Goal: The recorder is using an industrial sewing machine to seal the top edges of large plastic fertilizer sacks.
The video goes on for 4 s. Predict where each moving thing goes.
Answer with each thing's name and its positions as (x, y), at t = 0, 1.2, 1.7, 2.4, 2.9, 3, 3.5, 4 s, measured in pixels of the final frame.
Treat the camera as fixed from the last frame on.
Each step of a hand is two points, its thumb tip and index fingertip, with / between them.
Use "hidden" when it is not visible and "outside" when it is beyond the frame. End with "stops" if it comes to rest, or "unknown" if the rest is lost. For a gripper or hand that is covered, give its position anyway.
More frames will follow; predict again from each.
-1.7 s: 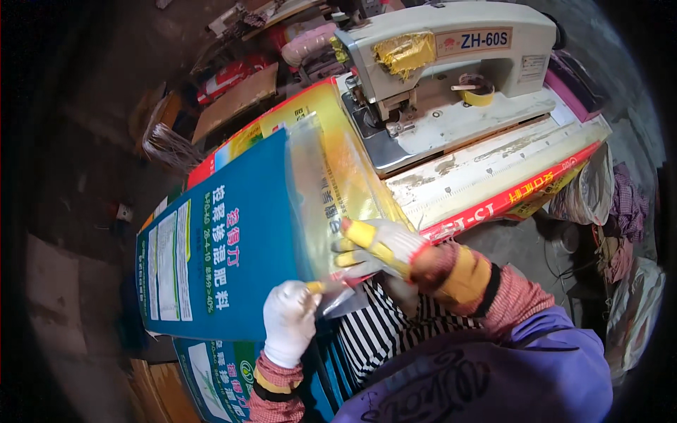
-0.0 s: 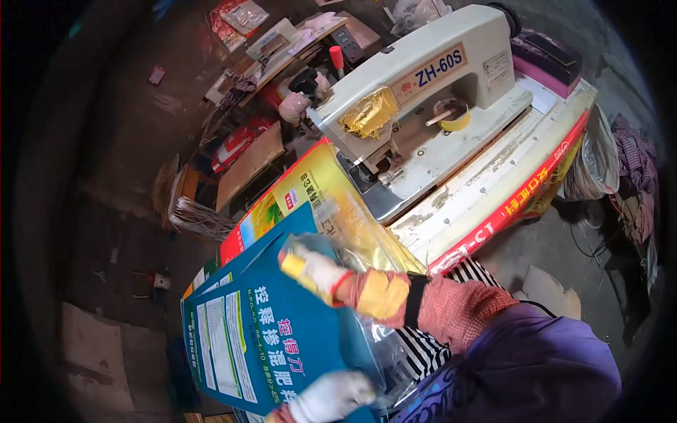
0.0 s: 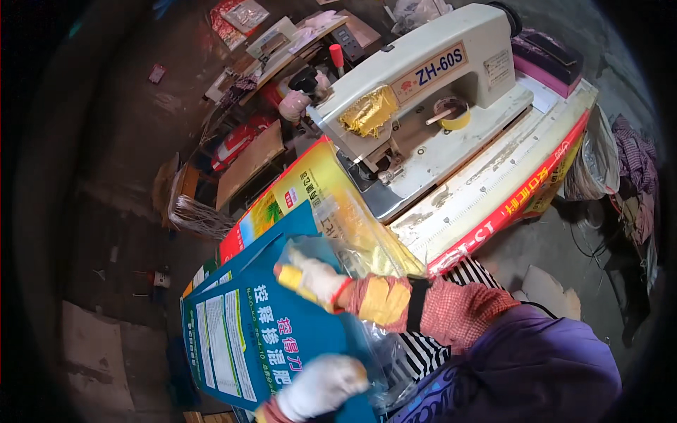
teal fertilizer sack with clear liner: (273, 333) (310, 313) (343, 319) (348, 326) (369, 291) (369, 289) (364, 284) (333, 269)
left hand: (367, 390)/(364, 384) (235, 147)/(234, 146) (269, 148)/(267, 149) (300, 152)/(297, 154) (338, 181)/(345, 171) (337, 179)/(343, 169) (340, 199)/(343, 193) (292, 136)/(287, 125)
right hand: (290, 246)/(280, 271) (418, 361)/(400, 349) (403, 265)/(402, 238) (363, 296)/(357, 287) (460, 268)/(452, 263) (460, 270)/(452, 261) (459, 290)/(464, 290) (370, 215)/(381, 228)

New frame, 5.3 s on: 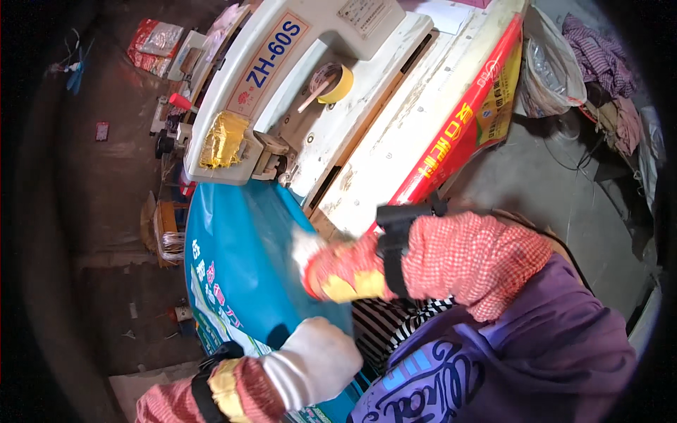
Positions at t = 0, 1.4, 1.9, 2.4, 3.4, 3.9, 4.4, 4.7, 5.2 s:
teal fertilizer sack with clear liner: (249, 275) (235, 274) (241, 283) (236, 290) (228, 276) (244, 271) (239, 272) (224, 253) (194, 256)
left hand: (348, 371)/(334, 370) (344, 342)/(325, 343) (322, 362)/(317, 363) (248, 351)/(241, 350) (364, 311)/(357, 313) (326, 291)/(320, 291) (340, 348)/(312, 331) (319, 267)/(317, 265) (275, 264)/(281, 272)
right hand: (304, 250)/(305, 243) (294, 221)/(298, 214) (287, 244)/(289, 233) (288, 255)/(291, 239) (299, 223)/(300, 222) (330, 250)/(325, 225) (314, 233)/(329, 230) (320, 217)/(322, 213) (290, 244)/(264, 221)

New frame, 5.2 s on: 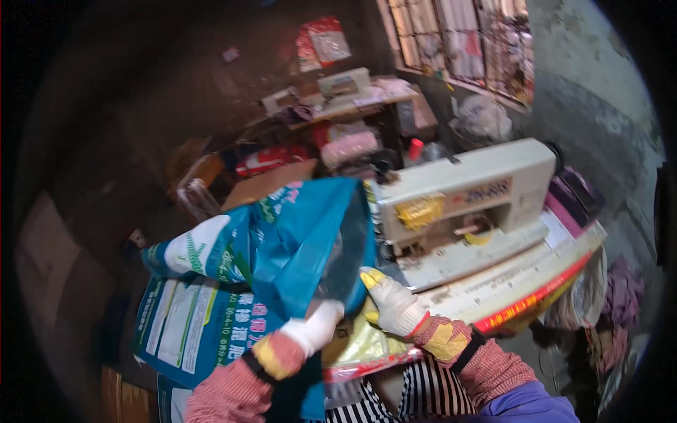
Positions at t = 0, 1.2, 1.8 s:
teal fertilizer sack with clear liner: (275, 238) (199, 275) (242, 358)
left hand: (339, 309)/(337, 319) (119, 272)/(119, 266) (168, 390)/(168, 391)
right hand: (370, 306)/(367, 274) (397, 305)/(398, 257) (334, 421)/(302, 407)

